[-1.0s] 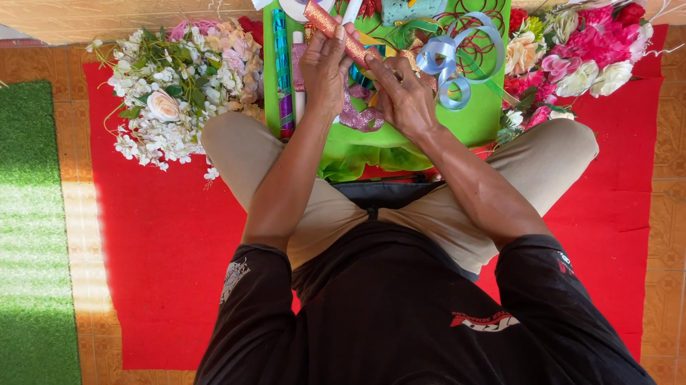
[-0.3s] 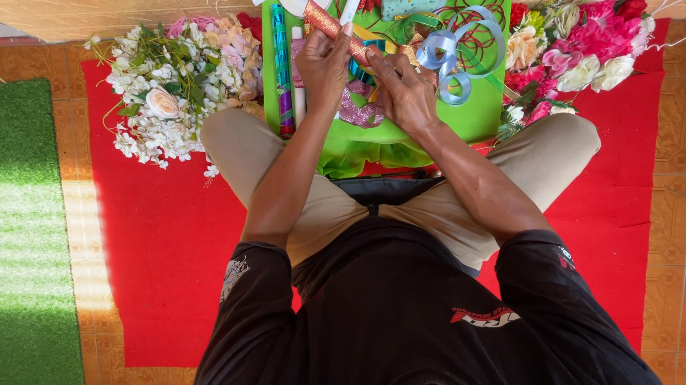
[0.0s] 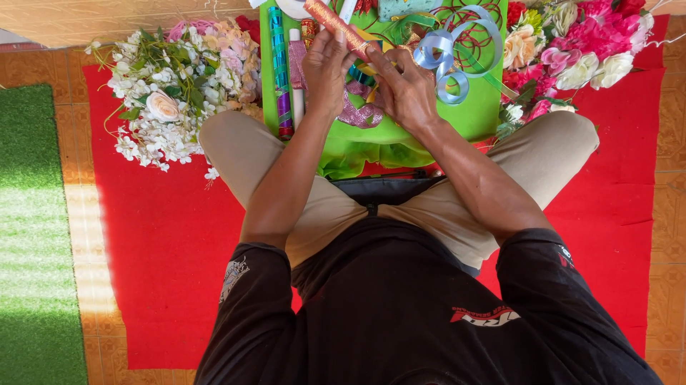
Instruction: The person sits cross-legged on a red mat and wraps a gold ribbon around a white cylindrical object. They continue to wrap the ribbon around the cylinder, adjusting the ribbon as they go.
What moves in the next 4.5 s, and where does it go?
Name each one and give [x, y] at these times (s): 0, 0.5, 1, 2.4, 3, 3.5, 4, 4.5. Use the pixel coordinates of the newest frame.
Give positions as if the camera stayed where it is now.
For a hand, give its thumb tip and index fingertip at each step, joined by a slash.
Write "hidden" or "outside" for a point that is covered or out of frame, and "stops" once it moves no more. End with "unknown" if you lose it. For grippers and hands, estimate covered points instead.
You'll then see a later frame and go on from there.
white tube with copper glitter wrap: [343, 33] [349, 29] [350, 34] [322, 43] [325, 48] [340, 50] [365, 53] [367, 54]
gold ribbon: [402, 54] [402, 54] [402, 54] [402, 54] [393, 98] [407, 100] [406, 99] [411, 95]
left hand: [345, 37]/[343, 24] [367, 48]/[360, 34] [357, 44]/[353, 28] [307, 30]/[305, 19] [312, 38]/[310, 26] [331, 39]/[328, 27] [360, 50]/[362, 38] [362, 50]/[367, 39]
right hand: [381, 70]/[373, 47] [382, 68]/[377, 44] [378, 73]/[389, 32] [407, 119]/[414, 116] [404, 131]/[404, 123] [396, 87]/[406, 88] [395, 66]/[402, 64] [398, 58]/[401, 57]

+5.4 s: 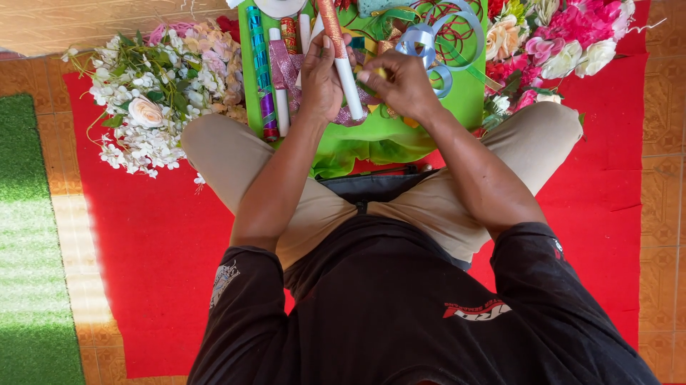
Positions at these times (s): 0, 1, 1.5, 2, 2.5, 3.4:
white tube with copper glitter wrap: [337, 43] [334, 43] [338, 37] [358, 42] [362, 44] [367, 46]
gold ribbon: [384, 86] [370, 67] [368, 65] [389, 76] stops
left hand: [329, 42]/[336, 32] [334, 47]/[329, 48] [341, 48]/[339, 45] [362, 54]/[351, 43] [364, 57]/[355, 39] [368, 61]/[361, 43]
right hand: [360, 75]/[360, 71] [346, 95]/[358, 94] [345, 94]/[360, 86] [381, 47]/[385, 28] [380, 50]/[375, 47] [377, 50]/[380, 50]

